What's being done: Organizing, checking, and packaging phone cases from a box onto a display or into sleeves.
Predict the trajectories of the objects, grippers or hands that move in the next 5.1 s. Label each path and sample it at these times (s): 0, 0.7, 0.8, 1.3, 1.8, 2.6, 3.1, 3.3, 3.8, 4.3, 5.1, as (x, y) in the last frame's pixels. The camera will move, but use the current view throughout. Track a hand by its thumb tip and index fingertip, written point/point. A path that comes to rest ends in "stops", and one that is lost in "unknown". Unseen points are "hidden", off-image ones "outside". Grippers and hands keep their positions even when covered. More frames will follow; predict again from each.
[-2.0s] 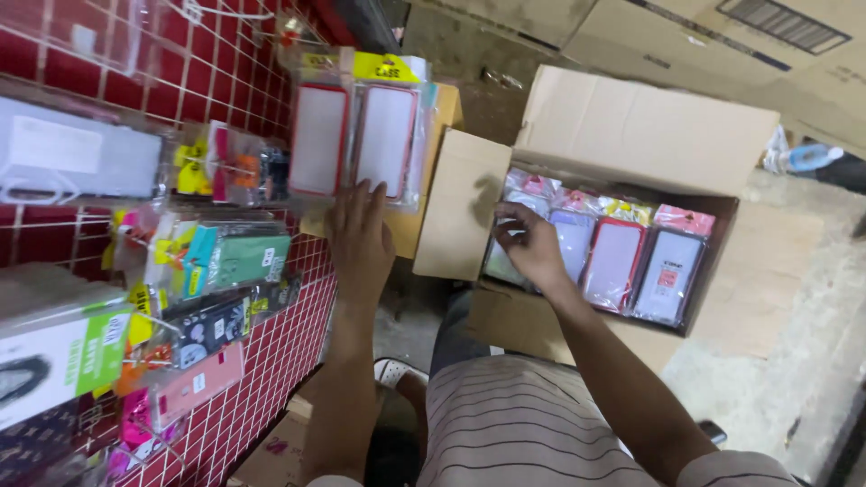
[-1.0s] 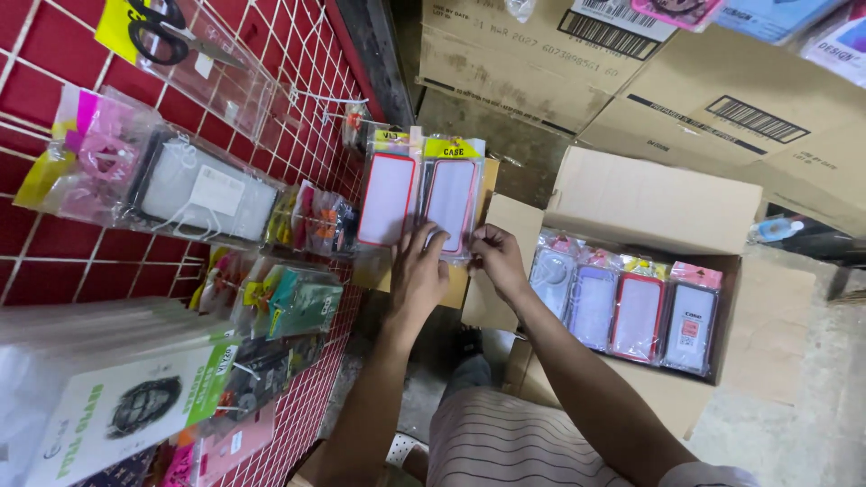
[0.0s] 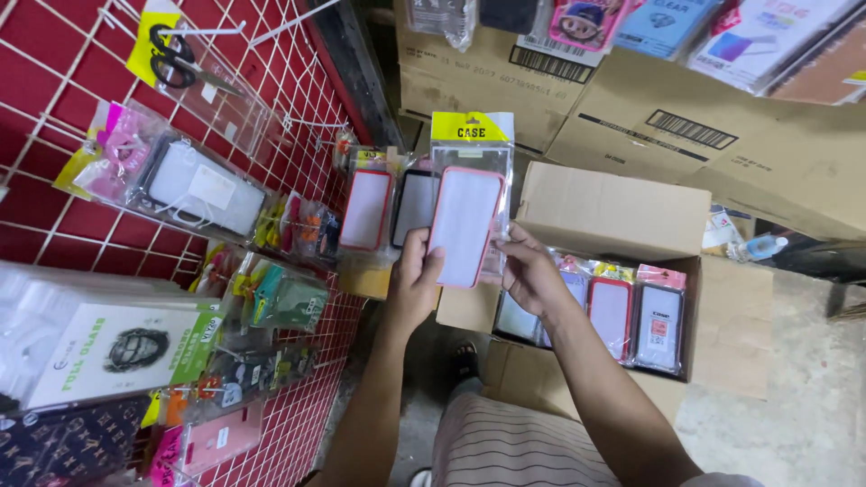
pink-rimmed phone case: (463, 227) (458, 293) (454, 298) (459, 299) (451, 303) (470, 310) (480, 295) (501, 294) (555, 278) (569, 225) (560, 228)
clear sleeve with yellow CASE header: (470, 193) (562, 178) (570, 176) (571, 190) (582, 211) (569, 194) (528, 209) (535, 214) (575, 219) (579, 212) (569, 215)
left hand: (441, 248)/(440, 237) (437, 309)/(435, 291) (432, 313)/(429, 294) (435, 313)/(434, 296) (429, 319)/(425, 303) (441, 317)/(446, 305) (449, 306)/(448, 286) (473, 302)/(468, 285) (542, 351)/(534, 300) (554, 309)/(570, 270) (553, 296)/(547, 289)
right hand: (500, 243)/(488, 219) (539, 245)/(524, 237) (545, 238)/(534, 236) (549, 238)/(538, 240) (529, 247)/(529, 236) (502, 277)/(504, 258) (498, 301)/(489, 248) (578, 250)/(532, 194) (616, 236)/(584, 175) (625, 247)/(546, 206) (601, 246)/(552, 233)

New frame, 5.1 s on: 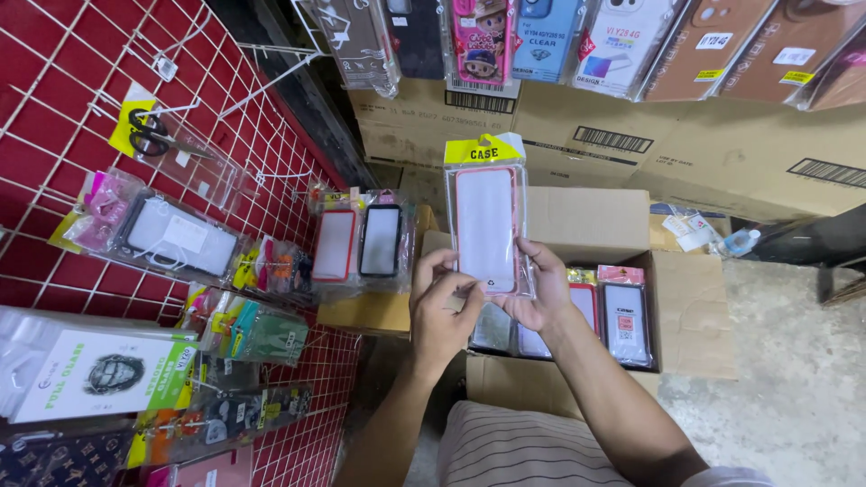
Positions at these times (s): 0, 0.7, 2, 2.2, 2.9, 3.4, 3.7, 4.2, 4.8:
pink-rimmed phone case: (486, 230) (474, 231) (470, 234) (471, 231) (500, 279) (501, 308) (499, 307) (487, 315) (487, 315)
clear sleeve with yellow CASE header: (487, 216) (471, 217) (466, 220) (467, 217) (499, 270) (501, 300) (500, 300) (487, 307) (487, 307)
left hand: (482, 288)/(474, 283) (469, 285)/(464, 267) (470, 297)/(462, 275) (470, 288)/(463, 268) (486, 309)/(478, 295) (484, 329)/(476, 307) (485, 323)/(483, 307) (472, 317)/(465, 307) (323, 317)/(320, 297)
right hand: (524, 241)/(482, 237) (486, 289)/(506, 217) (488, 286)/(520, 202) (506, 286)/(522, 206) (522, 311)/(524, 305) (512, 331)/(521, 314) (514, 333)/(519, 298) (497, 315)/(505, 285) (376, 332)/(374, 316)

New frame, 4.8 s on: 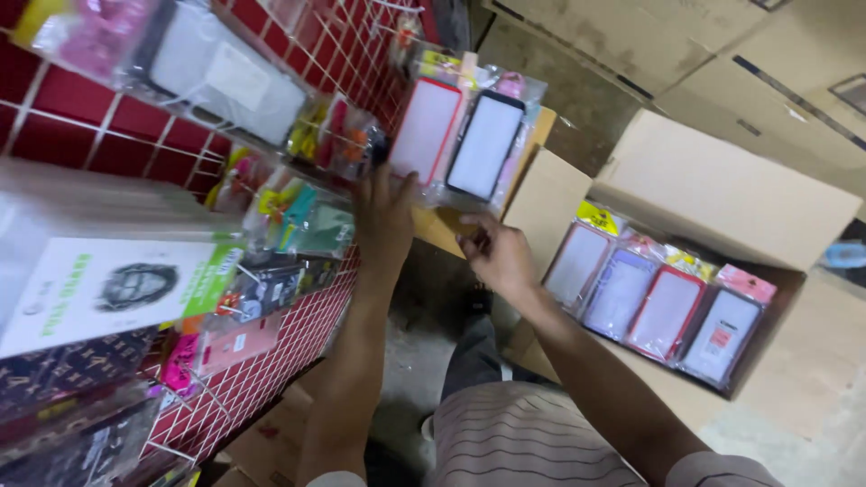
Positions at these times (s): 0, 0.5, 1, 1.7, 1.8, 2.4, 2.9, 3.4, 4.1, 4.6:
red-rimmed phone case: (424, 131) (424, 131) (436, 139) (469, 146) (488, 138) (563, 199) (526, 233) (559, 245) (621, 256) (651, 248)
clear sleeve with peach strip: (429, 118) (429, 118) (439, 128) (472, 117) (496, 105) (701, 93) (736, 135) (723, 111) (693, 166) (677, 176)
left hand: (406, 198)/(410, 173) (411, 186)/(415, 171) (417, 199)/(421, 180) (440, 177)/(426, 147) (456, 171)/(445, 144) (533, 215)/(535, 195) (504, 259)/(507, 240) (536, 271)/(540, 253) (585, 285)/(554, 225) (631, 361)/(662, 319)
right hand: (462, 240)/(465, 219) (451, 225)/(450, 210) (477, 176)/(461, 188) (478, 189)/(476, 178) (496, 189)/(492, 176) (717, 172)/(714, 141) (724, 206)/(708, 208) (680, 228)/(667, 217) (800, 261)/(770, 134) (779, 260)/(759, 144)

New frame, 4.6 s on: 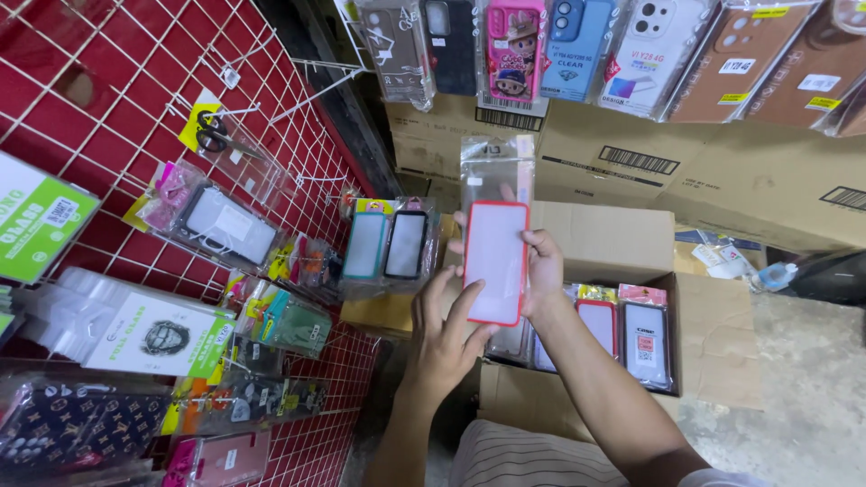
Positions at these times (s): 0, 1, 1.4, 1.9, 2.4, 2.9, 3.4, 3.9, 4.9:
red-rimmed phone case: (494, 262) (500, 241) (502, 240) (491, 246) (492, 250) (486, 243) (476, 238) (477, 239) (499, 242)
clear sleeve with peach strip: (497, 221) (499, 232) (501, 231) (488, 236) (489, 235) (481, 228) (471, 222) (472, 219) (494, 223)
left hand: (496, 328)/(479, 282) (517, 336)/(511, 301) (518, 323)/(528, 303) (518, 304)/(512, 296) (509, 311)/(508, 303) (506, 295)/(461, 237) (490, 284)/(460, 244) (474, 295)/(460, 256) (491, 288)/(488, 255)
right hand: (526, 232)/(498, 185) (529, 236)/(482, 221) (535, 234)/(486, 218) (521, 245)/(475, 243) (526, 246)/(495, 248) (520, 291)/(495, 240) (498, 300)/(495, 246) (485, 294)/(497, 235) (540, 291)/(529, 265)

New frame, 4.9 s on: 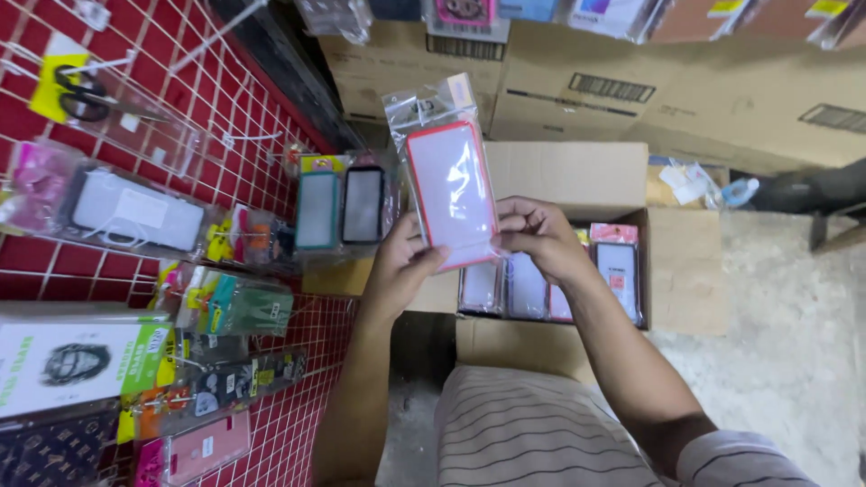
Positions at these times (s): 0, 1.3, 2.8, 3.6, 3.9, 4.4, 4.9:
red-rimmed phone case: (452, 196) (536, 271) (529, 303) stops
clear sleeve with peach strip: (444, 174) (535, 265) (528, 298) stops
black-rimmed phone case: (363, 204) (363, 204) (386, 244) (415, 234) (418, 238) (411, 292) (427, 316)
clear sleeve with pink hang tab: (365, 196) (365, 196) (387, 236) (422, 209) (453, 199) (442, 178) (491, 204)
left hand: (446, 250)/(441, 212) (521, 299)/(527, 272) (392, 299)/(393, 285) (401, 259)/(394, 249) (403, 266)/(398, 252) (391, 313)/(387, 295) (410, 338)/(406, 320)
right hand: (500, 245)/(487, 218) (550, 302)/(560, 262) (407, 252)/(407, 255) (435, 258)/(437, 248) (461, 240)/(449, 230) (480, 244)/(467, 246) (487, 241)/(486, 240)

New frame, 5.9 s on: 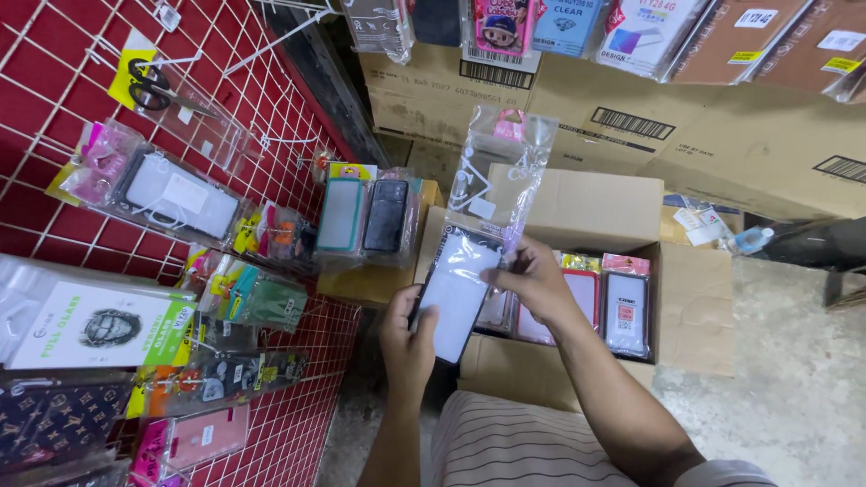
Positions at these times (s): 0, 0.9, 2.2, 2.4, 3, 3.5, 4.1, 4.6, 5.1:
black-rimmed phone case: (456, 295) (491, 276) (522, 217) (524, 218) (519, 223) (521, 222) (518, 229) (508, 229) (506, 220)
clear sleeve with pink hang tab: (494, 192) (496, 219) (526, 208) (527, 210) (520, 218) (523, 216) (524, 225) (514, 218) (510, 205)
left hand: (433, 306)/(427, 289) (464, 300)/(432, 264) (497, 296)/(487, 273) (495, 289)/(482, 270) (481, 304)/(481, 294) (500, 308)/(504, 293) (515, 319)/(519, 310) (504, 295)/(513, 283) (517, 278)/(500, 241)
right hand: (485, 277)/(481, 248) (529, 246)/(496, 179) (545, 215)/(501, 200) (548, 212)/(503, 198) (543, 214)/(502, 206) (542, 215)/(504, 207) (541, 222)/(501, 216) (523, 240)/(515, 216) (532, 282)/(520, 213)

